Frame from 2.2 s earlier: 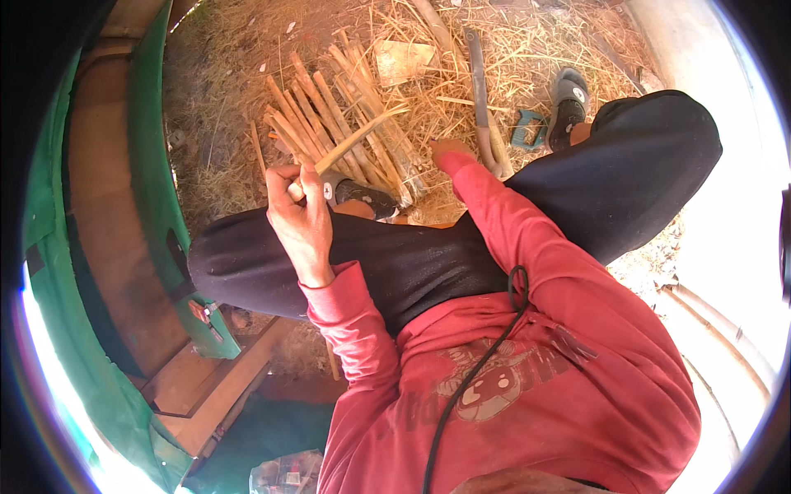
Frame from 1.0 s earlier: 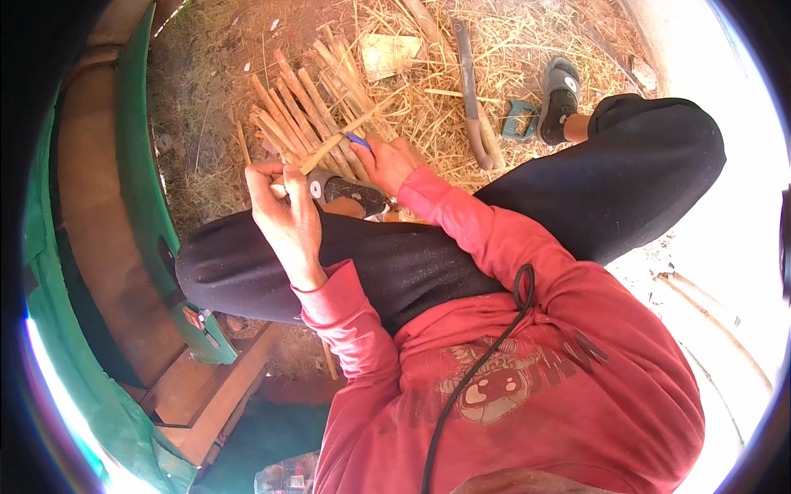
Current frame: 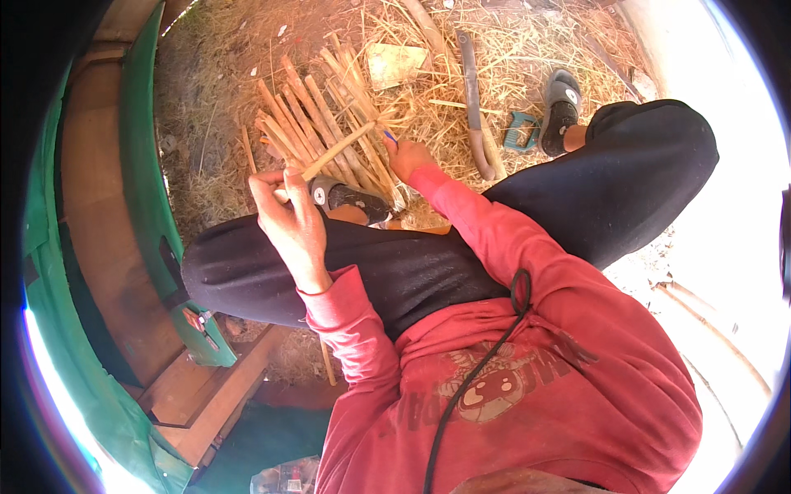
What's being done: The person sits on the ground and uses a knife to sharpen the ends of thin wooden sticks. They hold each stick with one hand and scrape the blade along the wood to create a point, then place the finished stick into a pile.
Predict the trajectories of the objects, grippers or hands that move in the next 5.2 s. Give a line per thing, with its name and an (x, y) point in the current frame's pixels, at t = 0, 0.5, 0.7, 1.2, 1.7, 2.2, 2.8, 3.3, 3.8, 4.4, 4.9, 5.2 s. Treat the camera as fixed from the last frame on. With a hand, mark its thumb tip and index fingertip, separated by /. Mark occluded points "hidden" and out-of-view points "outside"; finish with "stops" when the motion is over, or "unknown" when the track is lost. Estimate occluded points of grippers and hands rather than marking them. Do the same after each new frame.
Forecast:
thin bamboo stick: (342, 146) (326, 154) (336, 152) (338, 145) (328, 155) (335, 150) (327, 152) (326, 154) (339, 151) (326, 152) (331, 144) (331, 147)
blue utility knife: (392, 138) (364, 151) (360, 154) (393, 145) (364, 148) (372, 139) (371, 145) (351, 155) (414, 130) (353, 149) (389, 124) (368, 143)
left hand: (288, 170)/(287, 183) (284, 173)/(284, 186) (284, 171)/(286, 186) (284, 167)/(284, 183) (283, 165)/(285, 186) (289, 164)/(291, 186) (279, 165)/(285, 182) (268, 167)/(280, 180) (276, 175)/(287, 185) (262, 170)/(278, 178) (266, 167)/(283, 169) (266, 162)/(285, 168)
right hand: (381, 139)/(394, 150) (355, 164)/(368, 161) (358, 161)/(373, 164) (386, 156)/(393, 157) (366, 153)/(380, 157) (370, 139)/(386, 144) (362, 148)/(378, 153) (347, 160)/(362, 156) (399, 135)/(412, 147) (350, 152)/(366, 156) (385, 126)/(395, 139) (361, 145)/(375, 155)

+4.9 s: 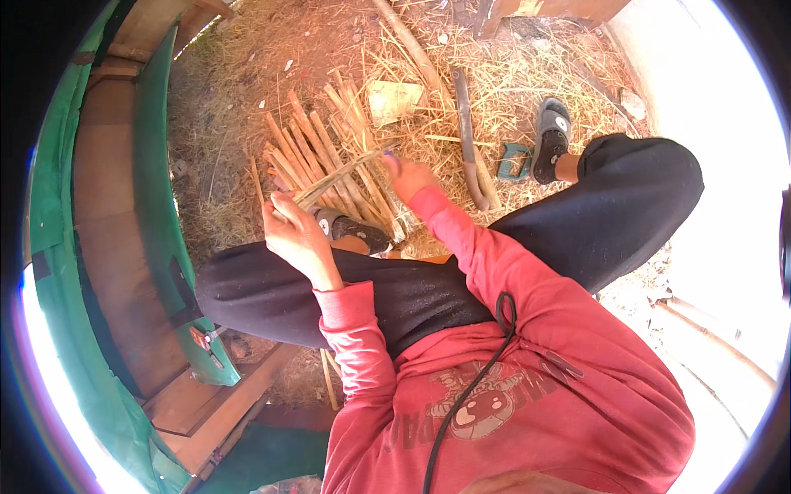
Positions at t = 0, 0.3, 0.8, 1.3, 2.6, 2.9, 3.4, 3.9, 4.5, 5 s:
thin bamboo stick: (336, 175) (337, 178) (335, 179) (330, 180) (338, 170) (336, 167) (337, 168) (333, 171) (342, 169) (352, 158)
blue utility knife: (391, 157) (371, 175) (423, 159) (360, 178) (413, 162) (373, 169) (385, 163) (347, 170) (363, 173) (391, 168)
left hand: (277, 194)/(292, 196) (277, 189)/(294, 195) (280, 192)/(296, 198) (265, 198)/(283, 199) (273, 188)/(288, 190) (279, 177)/(293, 182) (288, 174)/(300, 181) (299, 179)/(311, 183) (305, 180)/(316, 181) (314, 172)/(321, 174)
right hand: (387, 159)/(397, 171) (365, 176)/(378, 186) (415, 159)/(420, 163) (355, 180)/(371, 185) (396, 171)/(404, 171) (368, 171)/(383, 176) (378, 162)/(392, 171) (354, 169)/(360, 183) (361, 178)/(372, 176) (382, 167)/(396, 171)

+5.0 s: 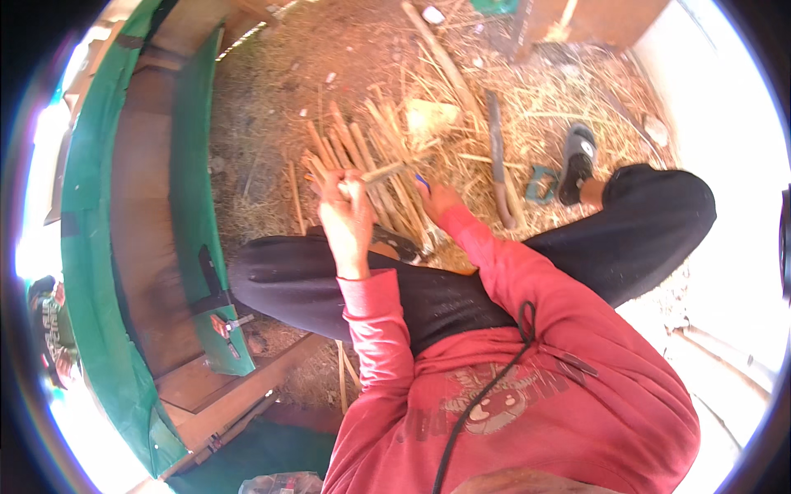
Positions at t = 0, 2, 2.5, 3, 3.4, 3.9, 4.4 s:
thin bamboo stick: (388, 169) (385, 181) (399, 173) (391, 182) (393, 182) (391, 182) (392, 194)
blue utility knife: (423, 184) (404, 176) (439, 161) (421, 173) (413, 168) (412, 170) (417, 181)
left hand: (353, 179)/(359, 182) (350, 192)/(354, 196) (356, 187)/(357, 191) (359, 200)/(356, 198) (361, 203)/(358, 200) (356, 202)/(357, 201) (369, 224)/(361, 218)
right hand: (415, 182)/(427, 187) (400, 187)/(411, 195) (418, 167)/(424, 180) (406, 191)/(416, 206) (398, 195)/(402, 201) (400, 193)/(410, 207) (404, 202)/(412, 211)

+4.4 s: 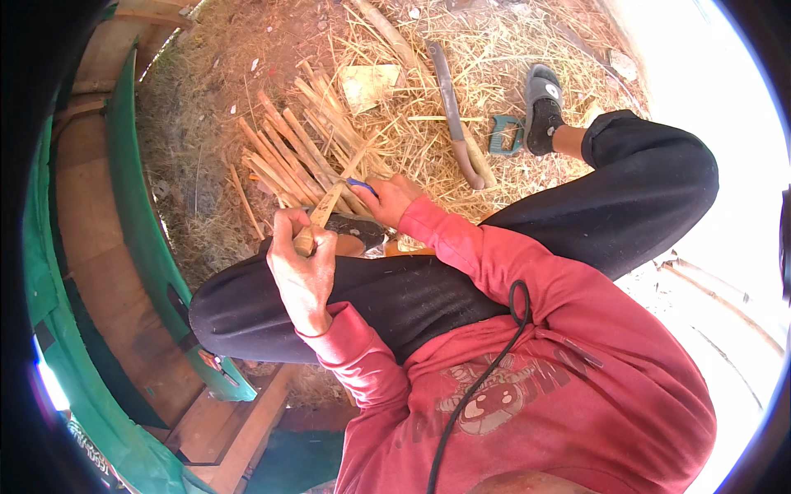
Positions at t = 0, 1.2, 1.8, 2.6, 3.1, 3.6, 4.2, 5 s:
thin bamboo stick: (337, 189) (265, 104) (279, 84) (275, 83) (273, 85) (281, 76) (291, 68) (286, 66)
blue utility knife: (361, 186) (430, 221) stops
machete with wooden handle: (451, 115) (451, 106) (352, 59) (360, 113) (380, 106) (360, 82) (360, 77) (361, 47)
left hand: (319, 231)/(308, 226) (203, 104)/(219, 111) (225, 44)/(231, 61) (203, 69)/(213, 78) (214, 71)/(224, 86) (230, 33)/(233, 68) (241, 26)/(240, 68) (237, 34)/(231, 31)
right hand: (356, 187)/(367, 192) (451, 150)/(470, 142) (397, 154)/(404, 145) (396, 171)/(409, 167) (408, 164)/(421, 157) (397, 162)/(406, 154) (398, 157)/(407, 142) (398, 141)/(410, 135)

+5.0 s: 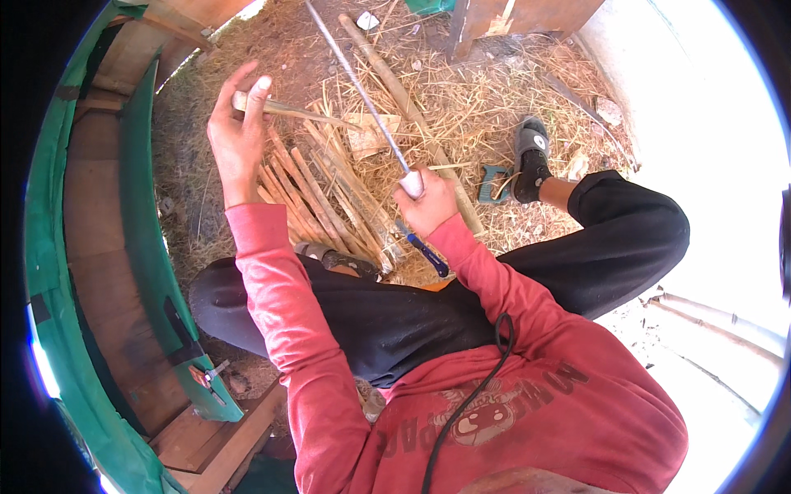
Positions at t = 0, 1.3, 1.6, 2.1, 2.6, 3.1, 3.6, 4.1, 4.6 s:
thin bamboo stick: (303, 114) (302, 132) (289, 132) (298, 128) (289, 131) (282, 143) (285, 147) (286, 145) (280, 147)
machete with wooden handle: (367, 101) (371, 105) (368, 169) (362, 115) (359, 162) (382, 165) (365, 164) (376, 170) (320, 119)
left hand: (264, 79)/(258, 74) (233, 85)/(261, 122) (215, 89)/(246, 117) (208, 99)/(244, 122) (197, 114)/(231, 133) (194, 127)/(227, 147) (206, 121)/(231, 148) (206, 126)/(225, 156) (206, 128)/(223, 156)
right hand: (394, 188)/(405, 183) (397, 187)/(407, 184) (396, 215)/(402, 208) (388, 199)/(394, 190) (386, 201)/(394, 192) (399, 205)/(403, 192) (391, 205)/(397, 196) (392, 209)/(398, 199) (369, 195)/(373, 185)

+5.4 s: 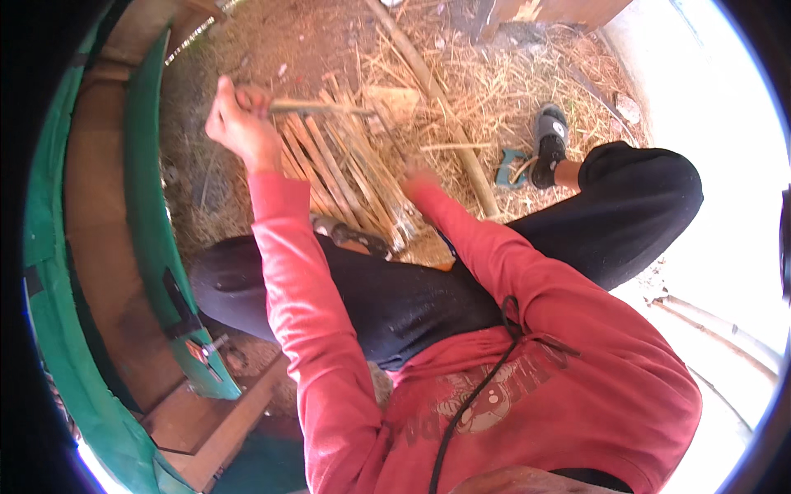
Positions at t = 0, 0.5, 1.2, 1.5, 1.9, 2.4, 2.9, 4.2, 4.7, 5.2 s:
thin bamboo stick: (309, 106) (300, 107) (289, 113) (300, 105) (336, 93) (397, 104) (393, 14) (367, 20) (364, 111) (337, 136)
blue utility knife: (446, 243) (446, 243) (446, 243) (446, 243) (446, 243) (446, 243) (431, 223) (442, 127) (407, 130) (403, 132)
machete with wooden handle: (393, 140) (372, 147) (444, 129) (454, 137) (480, 128) stops
left hand: (228, 74)/(244, 104) (221, 82)/(254, 104) (143, 114)/(164, 123) (101, 177)/(125, 183) (137, 179)/(159, 185) (311, 157)/(295, 144) (296, 131)/(301, 133) (326, 129)/(365, 133) (323, 130)/(314, 140) (277, 126)/(266, 111)
right hand: (403, 179)/(407, 176) (391, 187)/(396, 182) (440, 170)/(450, 168) (434, 188)/(443, 181) (386, 101)/(366, 95) (449, 77)/(431, 86) (437, 238)/(439, 232) (431, 138)/(443, 139) (405, 145)/(408, 144) (393, 150)/(393, 147)

